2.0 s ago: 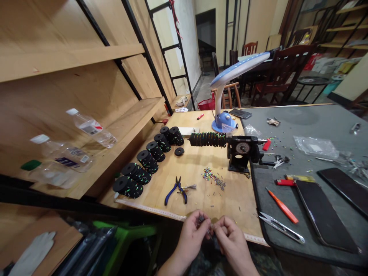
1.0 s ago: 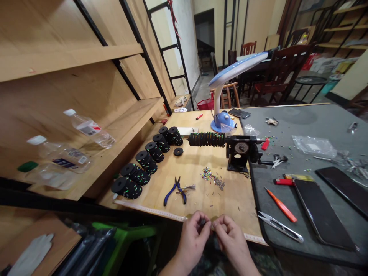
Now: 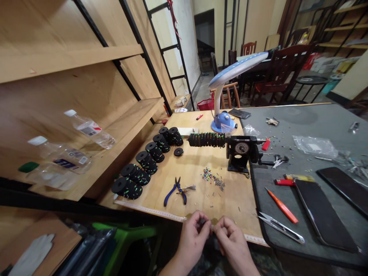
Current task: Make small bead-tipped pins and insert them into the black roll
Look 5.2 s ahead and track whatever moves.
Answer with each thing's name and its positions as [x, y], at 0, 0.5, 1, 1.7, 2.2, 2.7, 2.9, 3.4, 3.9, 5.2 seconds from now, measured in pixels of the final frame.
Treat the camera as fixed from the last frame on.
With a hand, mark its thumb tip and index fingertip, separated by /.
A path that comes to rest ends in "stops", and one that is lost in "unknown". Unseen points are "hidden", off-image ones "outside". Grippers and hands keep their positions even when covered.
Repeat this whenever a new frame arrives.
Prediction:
bundle of thin metal pins: [202, 223] [202, 223] [202, 223] [203, 225] [204, 226] [205, 227] [205, 228] [208, 230] [206, 226] hidden
left hand: [211, 220]/[209, 225] [212, 220]/[209, 226] [212, 221]/[209, 226] [211, 223]/[210, 228] [211, 225]/[212, 229] [212, 226]/[214, 229] [213, 228]/[215, 232] [217, 228]/[214, 232] [213, 227]/[213, 230] unknown
right hand: [213, 222]/[219, 234] [212, 221]/[218, 233] [211, 222]/[219, 233] [213, 219]/[218, 231] [214, 220]/[214, 226] [215, 218]/[216, 227] [214, 216]/[217, 226] [220, 214]/[219, 223] [217, 216]/[219, 225] [217, 218]/[220, 227]

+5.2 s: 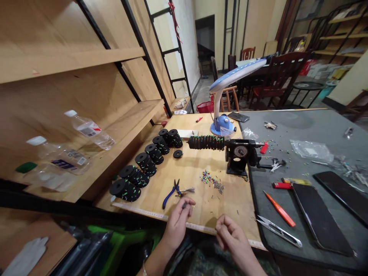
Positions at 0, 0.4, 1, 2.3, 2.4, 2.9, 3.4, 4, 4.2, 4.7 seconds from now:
bundle of thin metal pins: hidden [199, 219] [190, 224] [163, 188] [164, 188] [161, 192] stops
right hand: [216, 221]/[218, 230] [215, 219]/[217, 228] [234, 215]/[230, 209] [210, 218]/[212, 228] [211, 217]/[213, 226] [220, 213]/[220, 220] [216, 213]/[218, 221] [216, 214]/[219, 222] [218, 214]/[219, 221] [207, 220]/[208, 229]

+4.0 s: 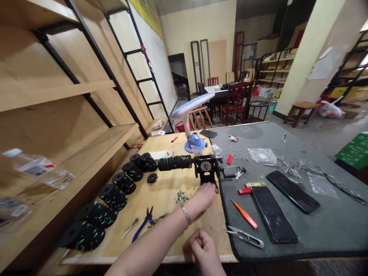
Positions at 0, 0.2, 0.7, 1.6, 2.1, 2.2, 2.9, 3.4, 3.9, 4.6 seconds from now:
left hand: [209, 193]/[215, 194] [202, 197]/[205, 198] [176, 234]/[175, 234] [173, 233]/[174, 234] [172, 234]/[173, 234] [173, 234]/[174, 234] [172, 234]/[174, 234] [173, 234]/[175, 234] [174, 235]/[175, 235] [172, 237]/[174, 236]
right hand: [188, 235]/[192, 244] [189, 235]/[193, 243] [174, 245]/[178, 255] [170, 246]/[173, 258] [170, 247]/[173, 258] [170, 247]/[173, 258] [169, 247]/[173, 258] [169, 246]/[174, 257] [170, 244]/[174, 256] [171, 243]/[177, 253]

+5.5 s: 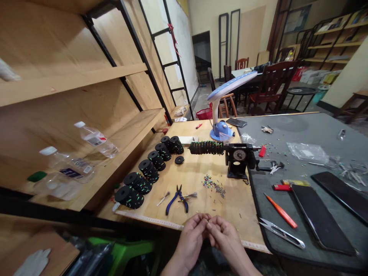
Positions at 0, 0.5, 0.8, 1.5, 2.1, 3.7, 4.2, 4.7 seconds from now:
left hand: [206, 218]/[208, 219] [199, 208]/[198, 213] [191, 201]/[188, 207] [183, 197]/[180, 204] [197, 230]/[198, 238] [174, 200]/[177, 195] [165, 197]/[168, 191] [161, 199]/[165, 198]
right hand: [207, 221]/[209, 229] [206, 220]/[207, 228] [203, 215]/[199, 220] [207, 201]/[203, 202] [224, 213]/[216, 206] [213, 231]/[214, 243] unknown

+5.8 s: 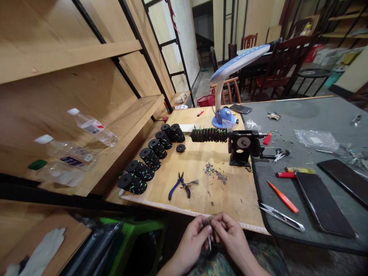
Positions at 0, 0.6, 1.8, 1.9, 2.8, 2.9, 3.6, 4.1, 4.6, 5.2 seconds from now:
bundle of thin metal pins: [208, 228] [206, 226] [204, 224] [204, 224] [204, 228] [204, 228] [200, 219] [194, 214] [193, 219] [199, 223]
left hand: [214, 224]/[213, 229] [213, 220]/[210, 226] [209, 226]/[208, 229] [209, 227]/[208, 230] [211, 229]/[210, 233] [211, 229]/[211, 233] [206, 220]/[204, 223] [198, 210]/[198, 216] [199, 215]/[198, 222] [205, 219]/[203, 227]
right hand: [211, 218]/[213, 227] [213, 217]/[215, 227] [208, 223]/[214, 233] [208, 223]/[213, 232] [214, 216]/[217, 225] [213, 216]/[217, 225] [212, 228]/[215, 236] [217, 230]/[220, 235] [211, 220]/[213, 227] [214, 225]/[216, 232]

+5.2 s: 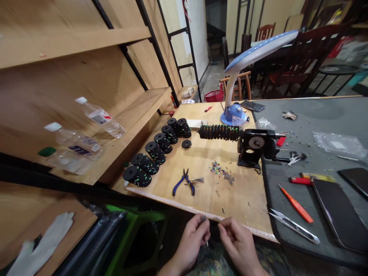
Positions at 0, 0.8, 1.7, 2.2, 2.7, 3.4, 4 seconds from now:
left hand: [210, 219]/[207, 227] [212, 220]/[209, 230] [215, 225]/[214, 231] [216, 225]/[215, 231] [218, 229]/[216, 235] [216, 229]/[215, 234] [213, 228]/[214, 231]
right hand: [219, 226]/[221, 234] [219, 228]/[218, 235] [216, 227]/[216, 233] [216, 220]/[218, 225] unknown

